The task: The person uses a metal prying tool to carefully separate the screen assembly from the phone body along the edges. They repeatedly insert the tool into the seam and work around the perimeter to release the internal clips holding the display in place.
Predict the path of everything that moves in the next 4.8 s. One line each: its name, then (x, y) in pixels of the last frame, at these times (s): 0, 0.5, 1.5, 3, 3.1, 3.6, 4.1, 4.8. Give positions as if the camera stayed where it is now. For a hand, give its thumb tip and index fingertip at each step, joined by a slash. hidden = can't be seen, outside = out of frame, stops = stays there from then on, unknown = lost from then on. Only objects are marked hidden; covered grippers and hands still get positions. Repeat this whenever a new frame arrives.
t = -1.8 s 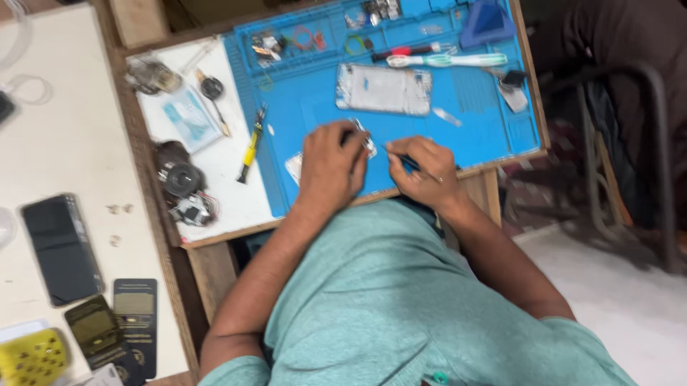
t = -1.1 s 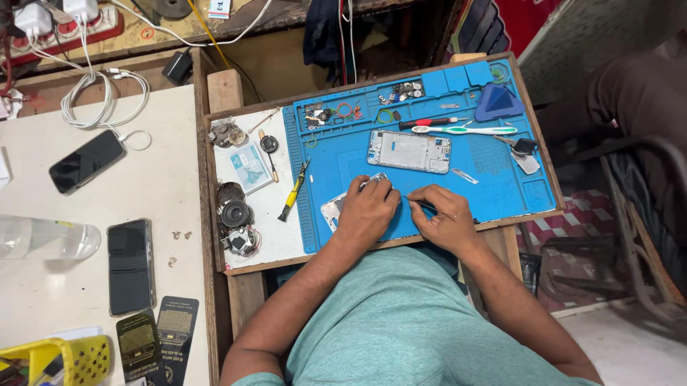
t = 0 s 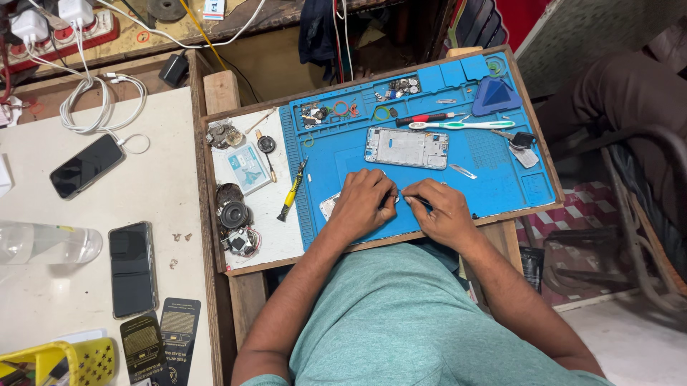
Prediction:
left hand: (392, 200)/(391, 194) (390, 205)/(389, 198) (386, 205)/(388, 197) (384, 179)/(384, 175) (384, 178)/(384, 175) (388, 188)/(387, 181) (395, 200)/(394, 195) (394, 203)/(391, 200)

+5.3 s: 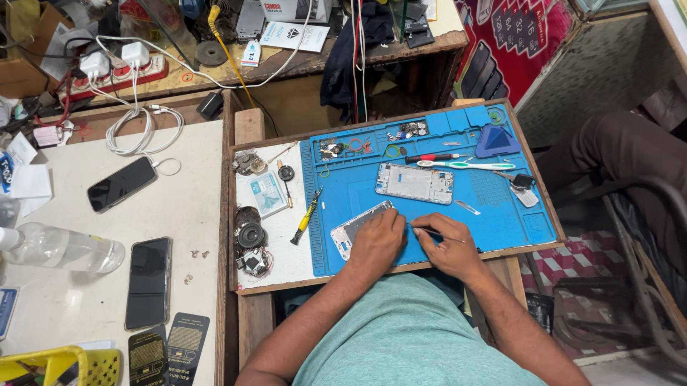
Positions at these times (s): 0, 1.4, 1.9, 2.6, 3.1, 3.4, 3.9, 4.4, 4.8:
left hand: (401, 235)/(398, 225) (402, 232)/(399, 224) (400, 230)/(397, 225) (395, 224)/(394, 220) (394, 220)/(395, 217) (379, 225)/(382, 224) (378, 215)/(381, 224) (395, 232)/(396, 224) (365, 189)/(367, 181)

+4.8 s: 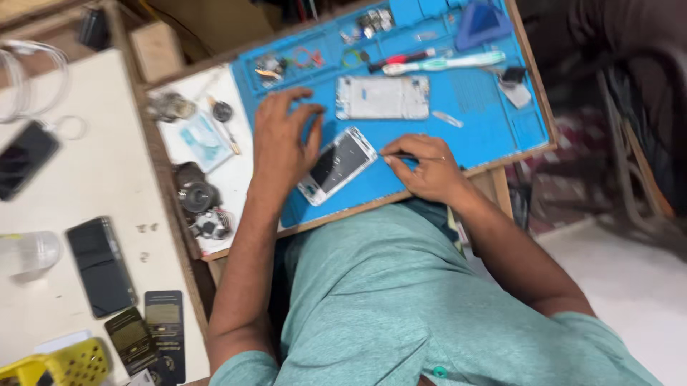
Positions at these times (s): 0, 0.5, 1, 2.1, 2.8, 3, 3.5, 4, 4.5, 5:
thin metal prying tool: (407, 157) (409, 157) (421, 141) (409, 161) (413, 162) (410, 163) (414, 161) (404, 175) (394, 181) (385, 168)
left hand: (319, 122)/(319, 112) (373, 160)/(373, 150) (367, 161)/(365, 156) (357, 168)/(357, 157) (393, 206)/(386, 196) (216, 47)/outside (353, 165)/(337, 122) (366, 172)/(340, 129) (368, 170)/(338, 131) (365, 166)/(338, 133)
right hand: (387, 159)/(385, 153) (386, 159)/(388, 151) (395, 144)/(393, 139) (383, 161)/(385, 155) (387, 160)/(387, 153) (385, 163)/(386, 158) (390, 157)/(391, 149) (387, 165)/(387, 160) (384, 167)/(383, 162) (371, 157)/(369, 151)

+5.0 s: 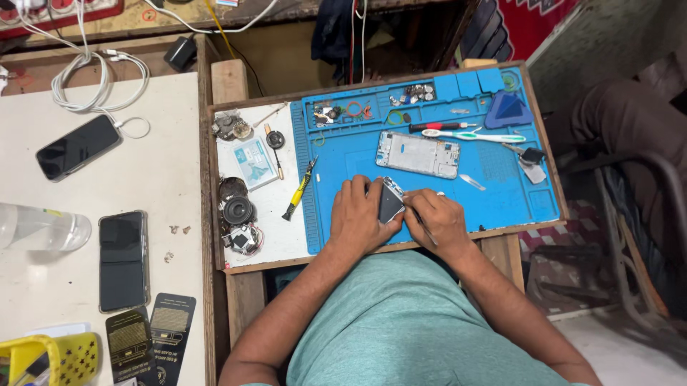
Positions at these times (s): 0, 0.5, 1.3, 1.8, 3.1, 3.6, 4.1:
thin metal prying tool: (420, 220) (431, 232) (428, 228) (436, 220) (429, 234) (425, 225) (439, 225)
right hand: (408, 207)/(407, 201) (418, 219)/(417, 207) (418, 215)/(414, 207) (417, 205)/(416, 197) (419, 219)/(422, 215) (416, 214)/(417, 209) (424, 212)/(426, 206)

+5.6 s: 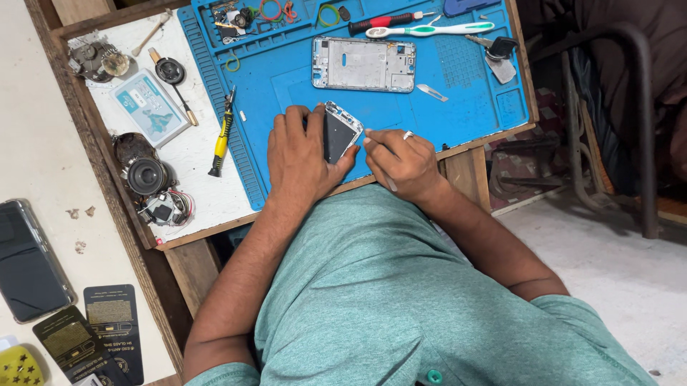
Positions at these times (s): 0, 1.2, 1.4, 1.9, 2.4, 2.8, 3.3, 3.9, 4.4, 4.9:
thin metal prying tool: (379, 160) (379, 157) (385, 159) (384, 159) (387, 158) (386, 154) (378, 145) (402, 135) (386, 151) (379, 148)
right hand: (367, 147)/(369, 142) (365, 142)/(368, 140) (365, 143)/(373, 145) (369, 146)/(373, 145) (368, 142)/(372, 143) (370, 140)/(371, 139) (361, 134)/(362, 131) (377, 130)/(378, 125) (370, 140)/(368, 134) (366, 136)/(363, 133)

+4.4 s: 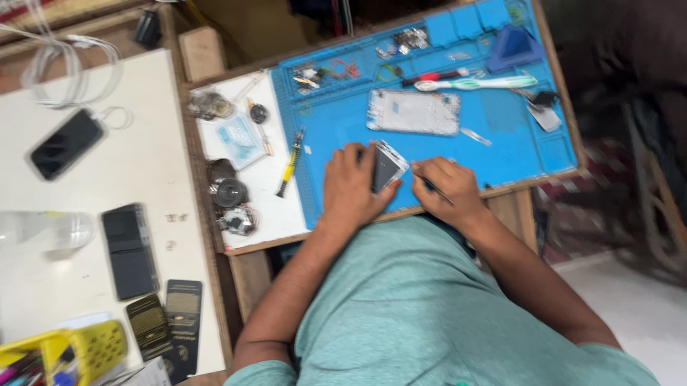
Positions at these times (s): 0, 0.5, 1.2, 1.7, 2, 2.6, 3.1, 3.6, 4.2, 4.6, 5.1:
thin metal prying tool: (432, 186) (425, 183) (431, 185) (440, 190) (440, 189) (443, 191) (452, 179) (454, 186) (440, 184) stops
left hand: (398, 184)/(372, 142) (399, 185)/(374, 143) (393, 184)/(374, 140) (395, 188)/(381, 138) (393, 187)/(380, 140) (402, 185)/(397, 176) (400, 185)/(399, 177) (324, 90)/(263, 48) (382, 192)/(377, 141) (379, 203)/(373, 146) (383, 202)/(375, 148)
right hand: (417, 175)/(415, 170) (413, 172)/(410, 168) (414, 176)/(413, 171) (423, 179)/(426, 175) (420, 178)/(423, 175) (414, 185)/(418, 182) (425, 178)/(429, 175) (422, 178)/(423, 175) stops

